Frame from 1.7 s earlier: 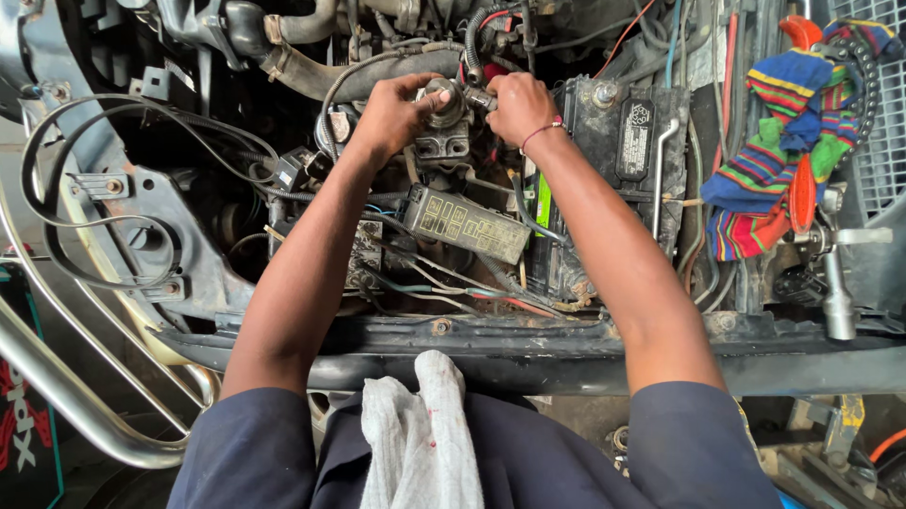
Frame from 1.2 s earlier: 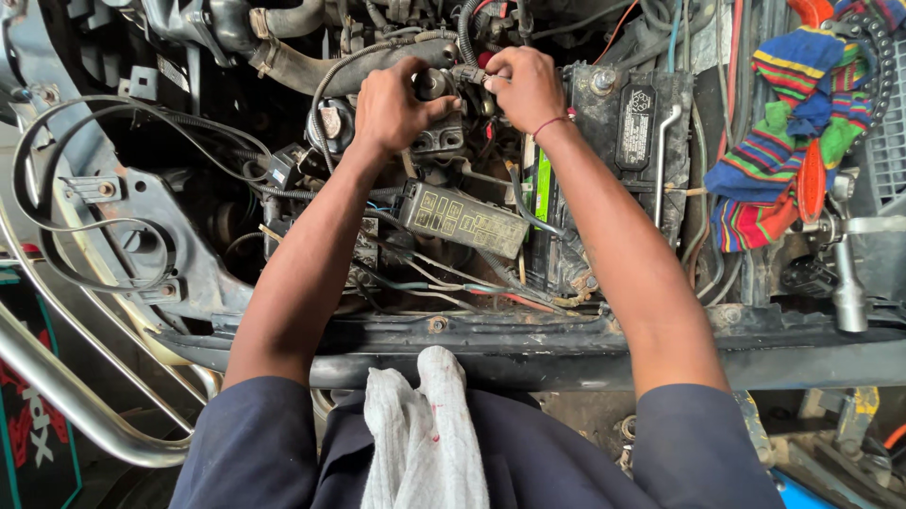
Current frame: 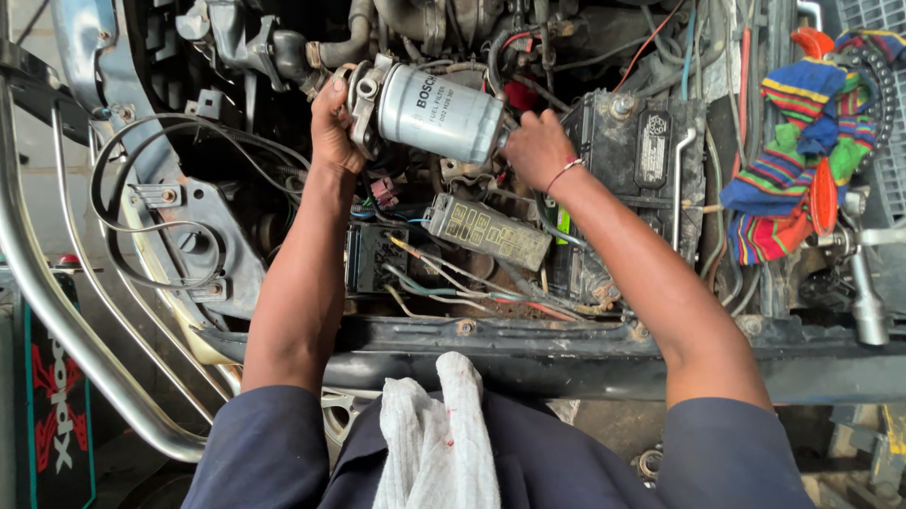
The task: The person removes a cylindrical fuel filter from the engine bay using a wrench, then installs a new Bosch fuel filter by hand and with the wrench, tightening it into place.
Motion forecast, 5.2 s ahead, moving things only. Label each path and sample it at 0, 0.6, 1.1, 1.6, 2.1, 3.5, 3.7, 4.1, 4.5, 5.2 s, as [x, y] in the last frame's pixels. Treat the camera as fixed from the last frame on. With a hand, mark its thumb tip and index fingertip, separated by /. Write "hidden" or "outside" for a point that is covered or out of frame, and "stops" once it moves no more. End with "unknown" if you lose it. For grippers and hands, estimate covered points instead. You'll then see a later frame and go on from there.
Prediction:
Bosch fuel filter with metal head: [428, 112] [418, 90] [417, 76] [432, 71] [425, 80] [448, 104] [446, 105] [451, 105] stops
black plastic filter sensor with wire: [825, 293] [825, 293] [825, 293] [825, 293] [837, 307] [572, 145] [554, 146] stops
left hand: [335, 84]/[356, 68] [348, 61]/[386, 52] [348, 55]/[393, 37] [363, 53]/[407, 43] [362, 53]/[406, 48] [365, 65]/[390, 55] [364, 67]/[389, 56] [369, 65]/[393, 55] stops
right hand: [513, 163]/[513, 158] [791, 204]/[842, 180] [774, 244]/[791, 222] [834, 318]/[884, 304] [843, 313]/[888, 299] [568, 171]/[589, 122] [555, 171]/[574, 124] [551, 170]/[569, 122] [547, 165]/[561, 116] [559, 142]/[564, 119]

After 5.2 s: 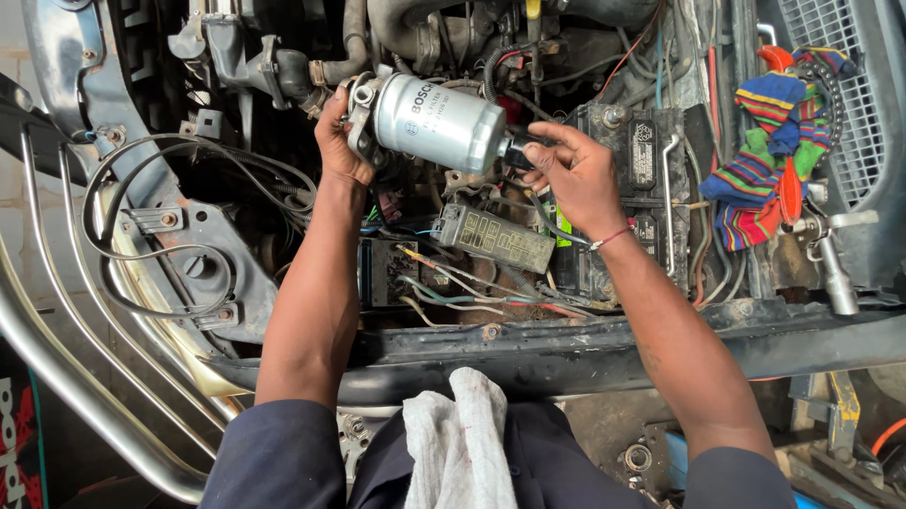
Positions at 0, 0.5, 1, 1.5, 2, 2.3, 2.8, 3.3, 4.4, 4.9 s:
black plastic filter sensor with wire: [522, 150] [520, 154] [518, 163] [518, 159] [522, 158] [523, 159] [528, 154] [531, 156] [528, 162] [525, 173]
left hand: [339, 88]/[361, 81] [339, 89]/[357, 88] [340, 89]/[356, 93] [340, 90]/[360, 89] [344, 90]/[355, 97] [345, 90]/[363, 89] [352, 88]/[373, 85] [354, 91]/[376, 86] stops
right hand: [529, 152]/[532, 129] [517, 184]/[528, 126] [526, 162]/[528, 176] [538, 143]/[521, 141] [536, 148]/[524, 136] [535, 151]/[523, 143] [533, 167]/[529, 134] [525, 178]/[543, 133] [521, 188]/[530, 143] [541, 164]/[539, 194]

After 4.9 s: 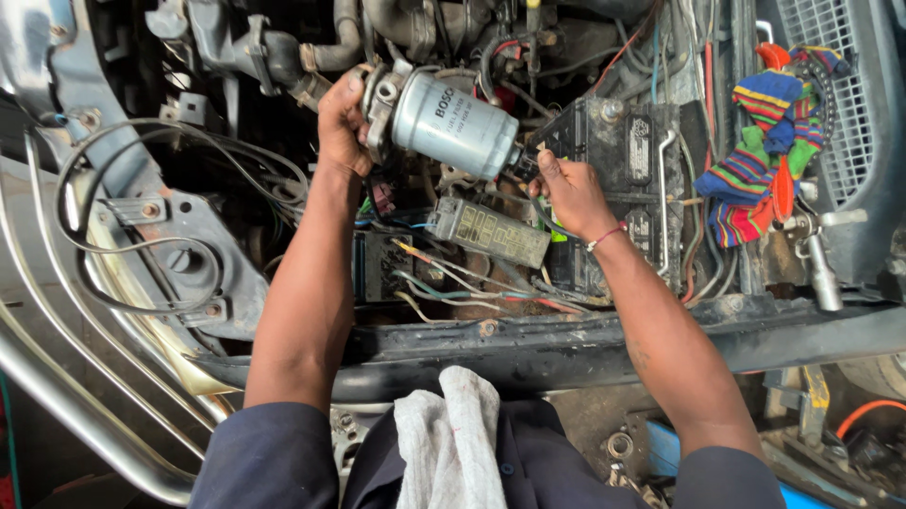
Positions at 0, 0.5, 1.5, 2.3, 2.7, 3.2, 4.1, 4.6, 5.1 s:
right hand: [542, 156]/[539, 186] [550, 139]/[531, 145] [535, 153]/[526, 168] [530, 177]/[540, 145] [536, 160]/[541, 146] [527, 162]/[533, 157] [526, 158]/[534, 163] [523, 156]/[529, 162] [516, 167]/[524, 170]

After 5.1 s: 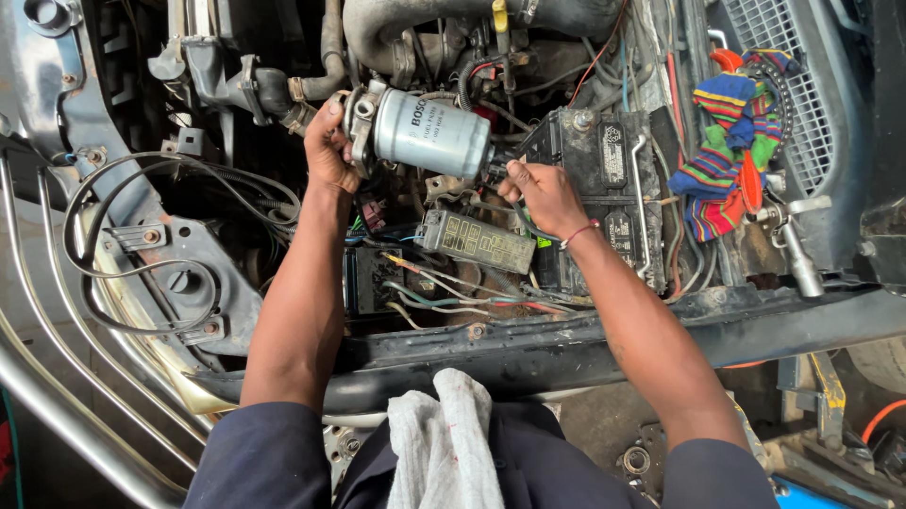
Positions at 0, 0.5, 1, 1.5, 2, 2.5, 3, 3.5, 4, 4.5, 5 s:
Bosch fuel filter with metal head: [420, 134] [428, 142] [420, 142] [421, 134] [417, 135] [431, 140] [436, 141] [429, 148] [432, 146] [430, 157] [431, 155]
black plastic filter sensor with wire: [497, 168] [501, 173] [498, 171] [501, 162] [501, 166] [506, 173] [506, 176] [504, 185] [506, 184] [515, 195] [509, 199]
left hand: [334, 106]/[353, 103] [345, 109]/[362, 103] [334, 107]/[354, 106] [334, 104]/[352, 103] [333, 97]/[354, 97] [352, 98]/[366, 108] [358, 98]/[372, 108] [358, 102]/[380, 104] [350, 106]/[373, 100] [372, 95]/[396, 107] [359, 97]/[378, 103]
right hand: [498, 173]/[508, 176] [498, 172]/[507, 159] [508, 174]/[512, 178] [487, 186]/[515, 178] [491, 167]/[496, 170] [482, 188]/[520, 171] [507, 154]/[523, 194] [512, 157]/[497, 195] [513, 156]/[492, 190] [497, 196]/[525, 211] [691, 150]/[735, 122]

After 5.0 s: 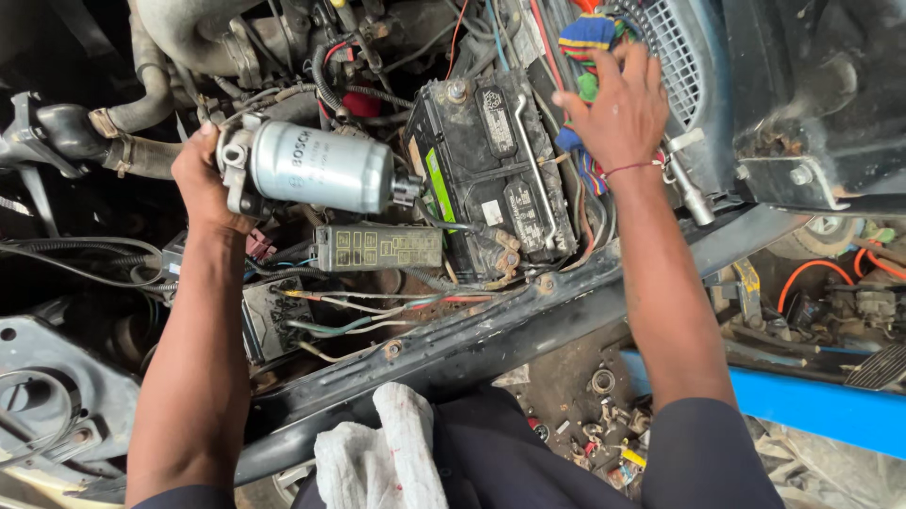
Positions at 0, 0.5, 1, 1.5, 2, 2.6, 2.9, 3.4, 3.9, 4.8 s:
Bosch fuel filter with metal head: [309, 167] [311, 164] [313, 160] [310, 159] [306, 151] [308, 151] [319, 151] [323, 150] [307, 145] [279, 154]
black plastic filter sensor with wire: [406, 189] [408, 183] [409, 177] [406, 172] [402, 161] hidden hidden hidden hidden hidden
white rag: [379, 454] [379, 454] [379, 454] [379, 454] [468, 429] [396, 170] [406, 165] [405, 174] [394, 164] [585, 148]
multicolored striped sock: [583, 106] [626, 81] [597, 94] [559, 118] [532, 116] stops
left hand: [202, 125]/[228, 126] [206, 129]/[232, 128] [204, 130]/[225, 133] [199, 129]/[223, 131] [193, 129]/[217, 132] [204, 132]/[224, 132] [218, 134]/[235, 139] [213, 131]/[235, 140] [206, 130]/[230, 134] [208, 125]/[206, 131]
right hand: [563, 96]/[594, 58] [670, 28]/[671, 26] [596, 86]/[623, 60] [533, 163]/[551, 126] [490, 388]/[456, 378] [404, 155]/[408, 128] [405, 124]/[398, 122] [409, 157]/[411, 116] [397, 118]/[391, 110] [664, 136]/[673, 108]

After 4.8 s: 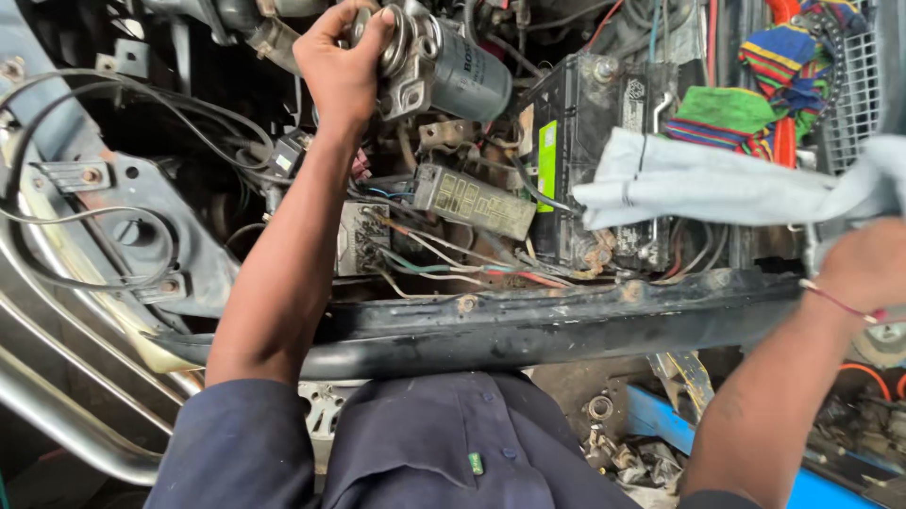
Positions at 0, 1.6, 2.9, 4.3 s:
Bosch fuel filter with metal head: [436, 68] [413, 54] [392, 36] [399, 40]
white rag: [736, 184] [746, 215] stops
left hand: [385, 9]/[378, 15] outside/[289, 26] outside/[300, 5] outside
right hand: [842, 205]/[870, 179] [657, 202]/[687, 150] [520, 81]/[514, 41] [521, 95]/[516, 84]

